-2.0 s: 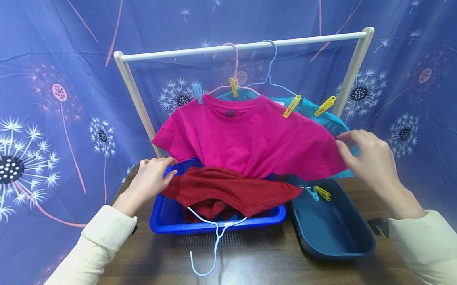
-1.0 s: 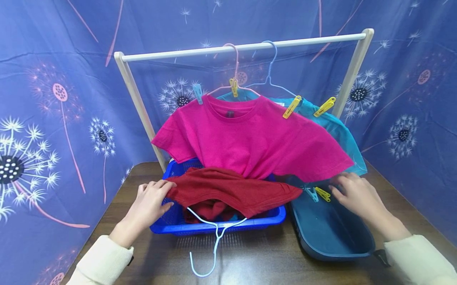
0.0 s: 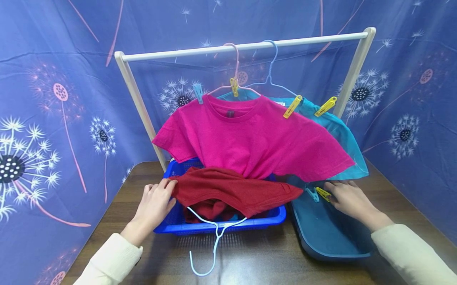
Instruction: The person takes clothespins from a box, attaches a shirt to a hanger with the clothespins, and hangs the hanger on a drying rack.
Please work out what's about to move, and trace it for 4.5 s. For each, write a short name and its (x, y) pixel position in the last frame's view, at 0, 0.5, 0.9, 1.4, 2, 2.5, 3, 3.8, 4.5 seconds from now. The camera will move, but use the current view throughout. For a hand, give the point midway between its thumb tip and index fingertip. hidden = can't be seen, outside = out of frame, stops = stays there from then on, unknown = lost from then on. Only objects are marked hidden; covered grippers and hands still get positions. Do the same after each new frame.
light blue wire hanger: (218, 231) (218, 230) (217, 223) (219, 202) (217, 174) (216, 161) (216, 155) stops
yellow clothespin: (323, 194) (323, 194) (323, 194) (323, 194) (323, 194) (324, 194) (325, 200) (324, 202) (321, 204)
left hand: (177, 191) (177, 192) (177, 192) (176, 195) (173, 199) (171, 200) (172, 196) (171, 188) (170, 188)
right hand: (335, 197) (334, 197) (334, 197) (335, 199) (334, 200) (334, 200) (335, 200) (334, 198) (327, 203)

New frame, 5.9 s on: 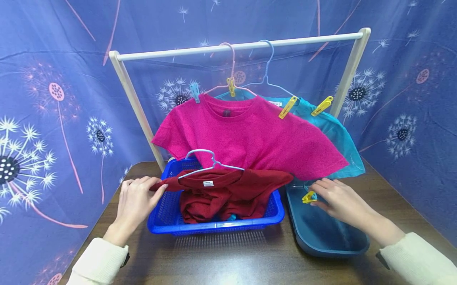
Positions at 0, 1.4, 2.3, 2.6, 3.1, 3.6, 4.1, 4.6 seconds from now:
light blue wire hanger: (214, 162) (214, 152) stops
yellow clothespin: (309, 198) (277, 167) (270, 166) (270, 165) (265, 167) stops
right hand: (315, 199) (286, 170) (277, 166) (277, 166) (272, 167) (271, 166) (280, 168) (298, 174)

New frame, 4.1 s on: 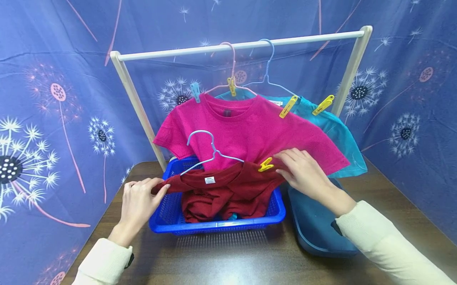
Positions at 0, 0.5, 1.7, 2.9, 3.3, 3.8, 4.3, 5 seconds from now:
turquoise clothespin: hidden hidden (312, 193) (313, 193) (314, 195) (319, 207) (320, 207) (322, 209)
right hand: (281, 167) (299, 173) (323, 197) (323, 202) (323, 204) (324, 205) (327, 205) (333, 209)

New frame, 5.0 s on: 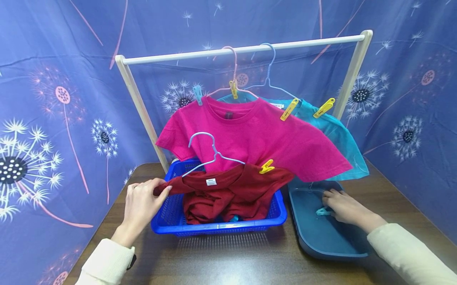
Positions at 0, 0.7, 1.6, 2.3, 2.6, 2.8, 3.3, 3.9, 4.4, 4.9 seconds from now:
light blue wire hanger: (216, 154) (216, 151) (217, 149) (217, 146) (217, 146) (217, 146) (218, 144) (217, 144) (217, 144) (216, 139)
turquoise clothespin: (323, 211) (321, 212) (314, 206) (308, 196) (301, 189) (295, 186) (272, 182) (242, 176) (216, 170) (195, 166)
right hand: (335, 212) (335, 214) (325, 210) (314, 197) (304, 193) (300, 192) (277, 187) (248, 179) (224, 169) (202, 164)

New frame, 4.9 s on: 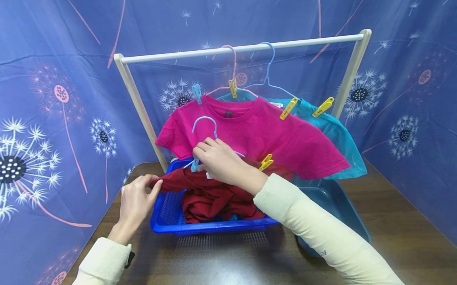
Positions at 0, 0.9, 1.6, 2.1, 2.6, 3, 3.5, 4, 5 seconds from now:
dark red T-shirt: (222, 194) (213, 195) (205, 194) (206, 195) (219, 194) (224, 193) (227, 190) stops
turquoise clothespin: (195, 165) (178, 170) hidden hidden (177, 169) stops
right hand: (201, 163) (177, 162) (173, 160) (175, 165) (184, 166) (206, 167) (242, 159) (275, 161) (282, 171)

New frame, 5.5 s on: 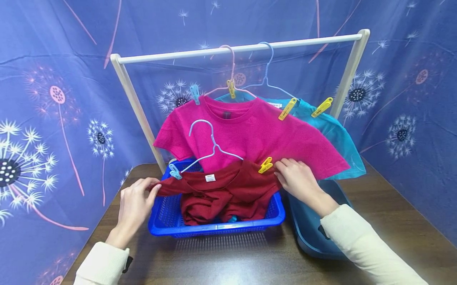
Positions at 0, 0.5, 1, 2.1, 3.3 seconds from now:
dark red T-shirt: (225, 191) (223, 188) (221, 177) (213, 155) hidden
light blue wire hanger: (215, 146) (212, 140) (208, 119) (194, 68) hidden
yellow clothespin: (266, 165) (268, 163) (268, 148) (251, 105) hidden
turquoise clothespin: (175, 172) (170, 166) (163, 147) (147, 96) hidden
left hand: (160, 185) (157, 178) (150, 158) (132, 107) unknown
right hand: (281, 173) (282, 171) (284, 158) (270, 116) unknown

